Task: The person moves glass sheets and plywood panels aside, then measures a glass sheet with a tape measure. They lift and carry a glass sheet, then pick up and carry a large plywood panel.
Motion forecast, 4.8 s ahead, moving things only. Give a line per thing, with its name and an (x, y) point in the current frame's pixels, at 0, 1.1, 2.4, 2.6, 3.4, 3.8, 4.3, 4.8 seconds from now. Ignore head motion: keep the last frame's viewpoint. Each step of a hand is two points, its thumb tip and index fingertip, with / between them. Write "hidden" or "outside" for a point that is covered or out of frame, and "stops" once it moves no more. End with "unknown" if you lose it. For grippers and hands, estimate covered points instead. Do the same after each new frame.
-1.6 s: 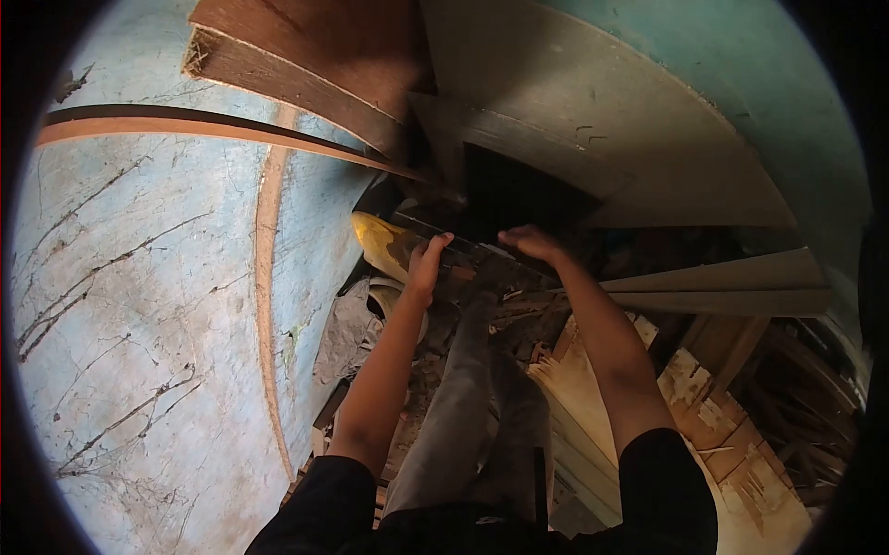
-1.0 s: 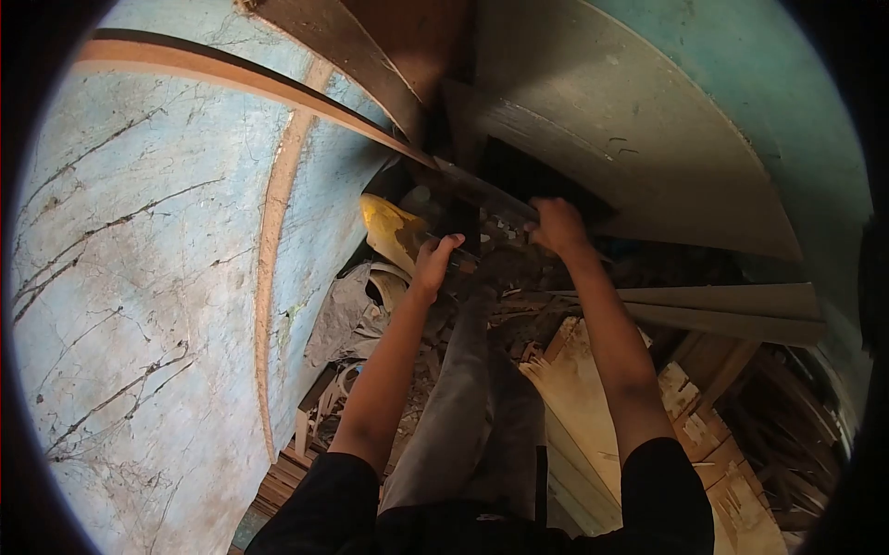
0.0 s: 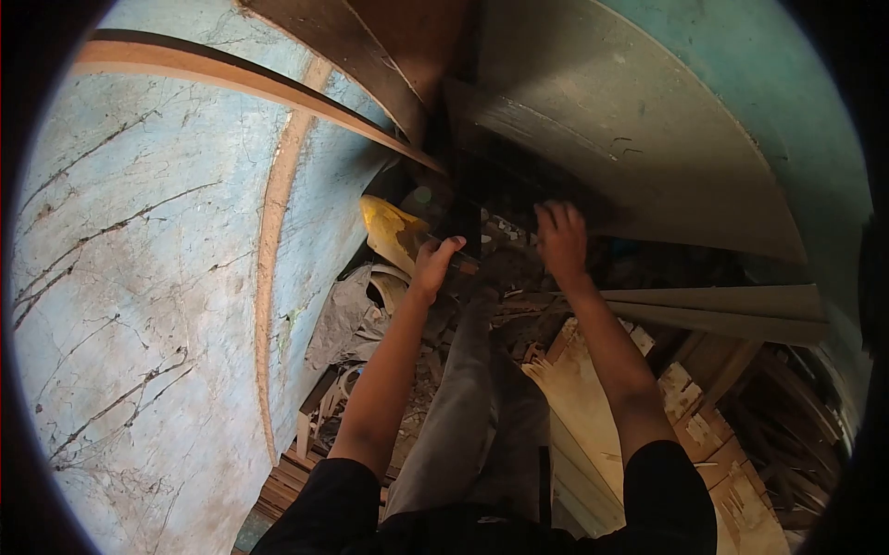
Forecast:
black tape measure: hidden hidden (488, 514) (485, 524) (473, 526) (478, 536) (464, 536) (435, 522)
narrow dark glass strip: (447, 241) (450, 253) (520, 486) (511, 494) (500, 490) (497, 506) (486, 510) (456, 500)
small dark glass sheet: hidden (485, 217) (480, 476) (474, 473) (486, 471) (491, 473) (494, 487) (494, 487)
left hand: (460, 237)/(459, 245) (457, 249)/(470, 263) (510, 506)/(493, 501) (506, 516)/(490, 510) (490, 522)/(491, 500) (488, 530)/(484, 520) (474, 530)/(466, 524) (454, 515)/(435, 515)
right hand: (547, 223)/(544, 199) (530, 245)/(528, 241) (462, 495)/(472, 490) (460, 491)/(466, 485) (491, 484)/(493, 482) (498, 486)/(500, 484) (472, 494)/(470, 489) (449, 493)/(448, 489)

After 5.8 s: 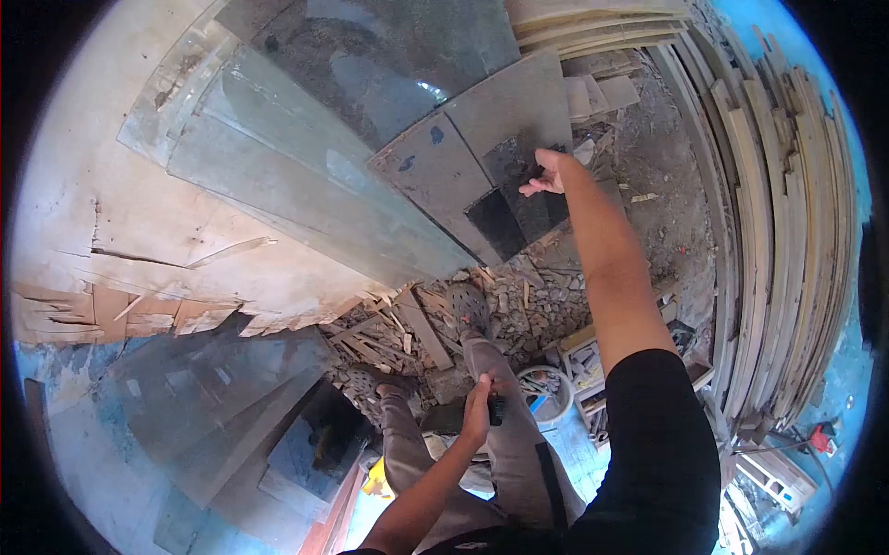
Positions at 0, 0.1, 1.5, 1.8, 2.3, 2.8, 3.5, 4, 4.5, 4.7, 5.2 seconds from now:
wide dark glass sheets: (320, 438) (320, 438) (320, 438) (329, 449) (335, 443) (366, 440) (371, 447) (383, 441) (366, 437) (378, 430) (376, 451)
medium dusty glass sheet: (300, 483) (300, 483) (300, 483) (300, 483) (308, 487) (323, 487) (323, 482) (295, 502) (283, 507) (290, 507) (285, 515)
left hand: (481, 375)/(499, 372) (472, 375)/(491, 370) (313, 494)/(313, 500) (305, 488)/(317, 490) (308, 493)/(319, 479) (321, 482)/(330, 472) (331, 494)/(337, 483) (344, 488)/(349, 475) (339, 490)/(346, 478) (344, 484)/(350, 470) (337, 486)/(345, 475)
right hand: (531, 156)/(530, 183) (533, 153)/(530, 177) (288, 502)/(277, 496) (282, 503)/(279, 506) (284, 503)/(279, 507) (304, 511)/(295, 512) (299, 508)/(301, 506) (266, 528)/(267, 528) (251, 534)/(251, 534) (255, 533)/(257, 534) (248, 543)/(250, 543)

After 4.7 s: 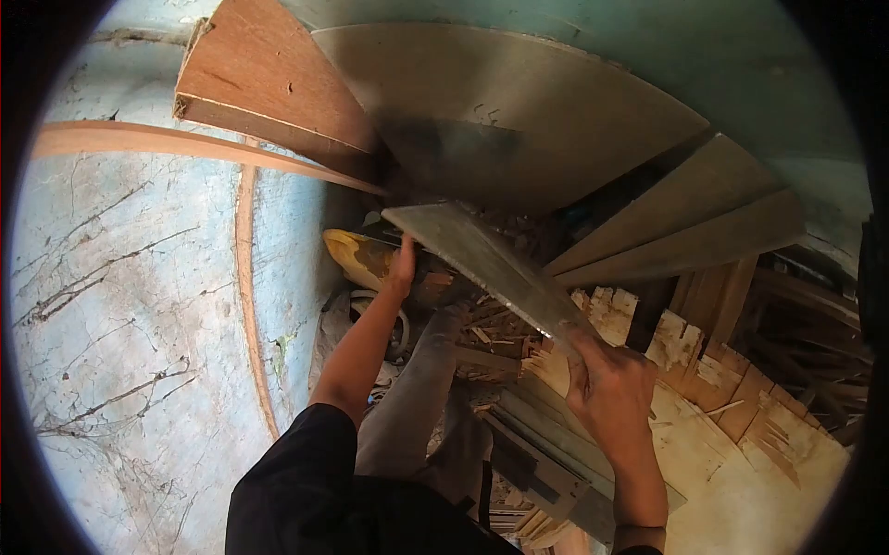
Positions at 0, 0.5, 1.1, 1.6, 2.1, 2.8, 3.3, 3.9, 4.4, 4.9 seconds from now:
black tape measure: hidden hidden (413, 334) (432, 473) (469, 506) (461, 511) (469, 506) (512, 491) (538, 482) (509, 451)
wide dark glass sheets: (424, 261) (402, 239) (455, 294) (482, 428) (492, 481) (467, 502) (480, 494) (508, 491) (520, 481) (526, 477)
medium dusty glass sheet: (493, 271) (506, 316) (594, 454) (503, 518) (423, 519) (371, 522) (366, 511) (398, 501) (423, 486) (438, 490)
left hand: (410, 241)/(417, 243) (423, 250)/(423, 252) (435, 315)/(426, 302) (463, 461)/(457, 441) (489, 503)/(480, 490) (474, 512)/(468, 504) (484, 504)/(479, 504) (525, 491)/(523, 495) (548, 480)/(542, 487) (522, 455)/(510, 448)
right hand: (585, 372)/(572, 328) (606, 434)/(601, 391) outside/(625, 548) outside outside outside outside outside outside (459, 554)/(470, 551)

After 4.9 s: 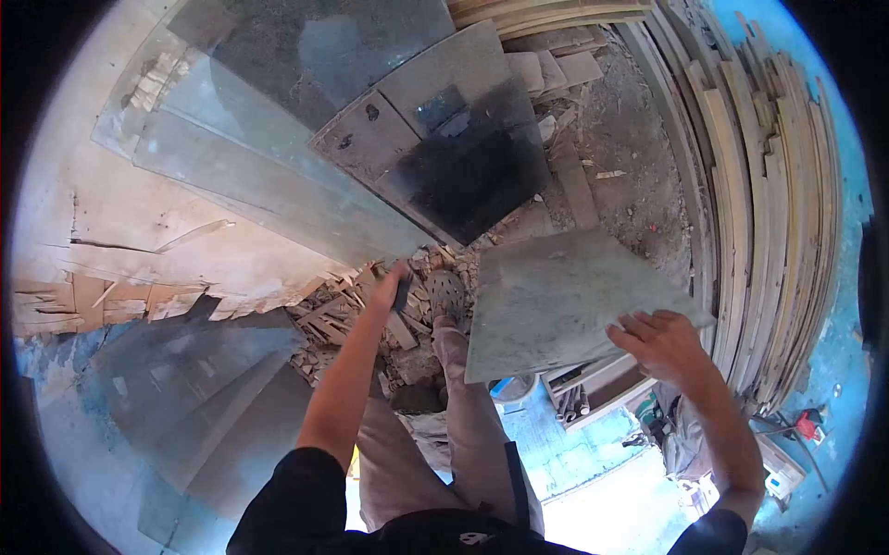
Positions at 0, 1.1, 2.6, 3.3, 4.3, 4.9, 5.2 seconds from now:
black tape measure: (401, 291) (387, 381) hidden hidden hidden (281, 541) (284, 534)
medium dusty glass sheet: (569, 301) (465, 163) hidden hidden hidden hidden hidden
left hand: (397, 263)/(406, 279) (377, 362)/(376, 362) (248, 520)/(243, 526) (233, 515)/(224, 524) (241, 530)/(240, 540) (272, 540)/(283, 550) (275, 537)/(283, 539)
right hand: (634, 345)/(617, 324) (472, 105)/(465, 86) (185, 463)/(187, 451) (181, 512)/(171, 511) (213, 510)/(206, 508) (221, 515)/(213, 511) (220, 514)/(214, 510)

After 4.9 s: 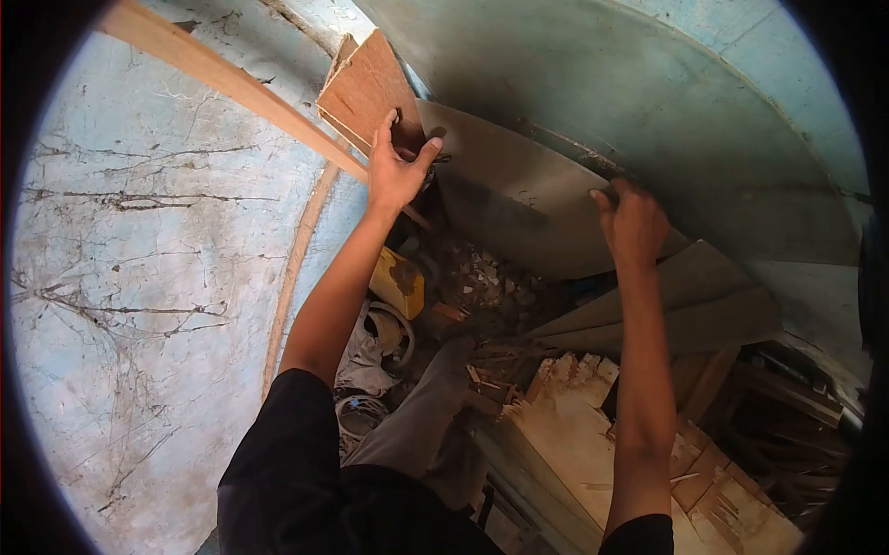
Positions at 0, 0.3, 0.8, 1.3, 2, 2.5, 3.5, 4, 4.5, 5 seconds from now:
black tape measure: (414, 164) (419, 181) (416, 174) (405, 194) (401, 200) (386, 228) hidden hidden hidden outside
large dusty glass sheet: (528, 201) (524, 198) (514, 201) (498, 225) (505, 240) (488, 267) (441, 346) (437, 421) (453, 530) (442, 548)
left hand: (436, 145)/(393, 112) (431, 152)/(410, 128) (410, 129)/(413, 134) (380, 157)/(395, 158) (378, 163)/(395, 162) (365, 191)/(376, 192) (300, 198)/(314, 195) (383, 265)/(379, 260) outside/(547, 554) outside
right hand: (596, 193)/(618, 187) (597, 198)/(616, 195) (579, 195)/(594, 197) (574, 236)/(592, 235) (636, 289)/(645, 292) (617, 327)/(629, 327) (568, 443)/(572, 437) outside outside outside

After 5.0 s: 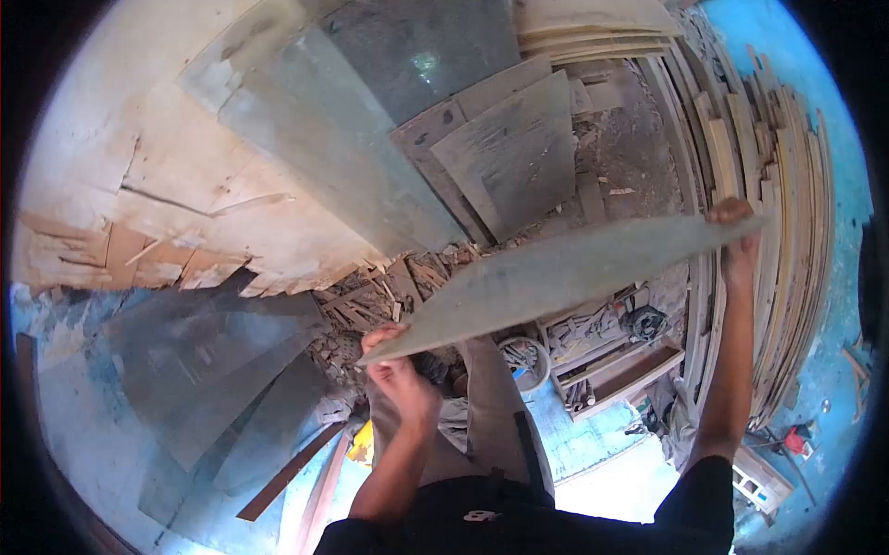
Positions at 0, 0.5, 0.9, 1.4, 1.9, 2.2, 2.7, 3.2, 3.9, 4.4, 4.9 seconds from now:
black tape measure: (429, 369) (472, 287) (415, 181) (387, 157) hidden hidden hidden hidden outside (332, 507) (296, 514)
large dusty glass sheet: (549, 277) (558, 201) (514, 141) (490, 128) (483, 142) (483, 142) hidden hidden hidden hidden hidden
reddish plywood panel: (289, 472) (289, 472) (289, 472) (289, 472) (289, 472) (289, 472) (275, 485) (297, 527) (295, 521) (310, 535) (308, 528)
brown plywood panel: (314, 515) (314, 515) (314, 515) (314, 515) (314, 515) (314, 515) (314, 515) (314, 515) (301, 538) (304, 535) (307, 533)
left hand: (382, 352)/(393, 336) (431, 254)/(445, 263) (377, 140)/(393, 153) (387, 117)/(369, 131) (387, 155)/(365, 167) (336, 352)/(332, 357) (256, 505)/(270, 508) (284, 554)/outside outside (322, 501)/(323, 500) (287, 510)/(289, 510)
right hand: (727, 228)/(726, 217) (683, 132)/(682, 117) (606, 40)/(615, 38) (556, 11)/(570, 16) (555, 85)/(574, 70) (559, 297)/(565, 278) (419, 309)/(428, 289) (327, 374)/(330, 357) (280, 532)/(278, 528) (286, 542)/(301, 543) (234, 498)/(228, 491)

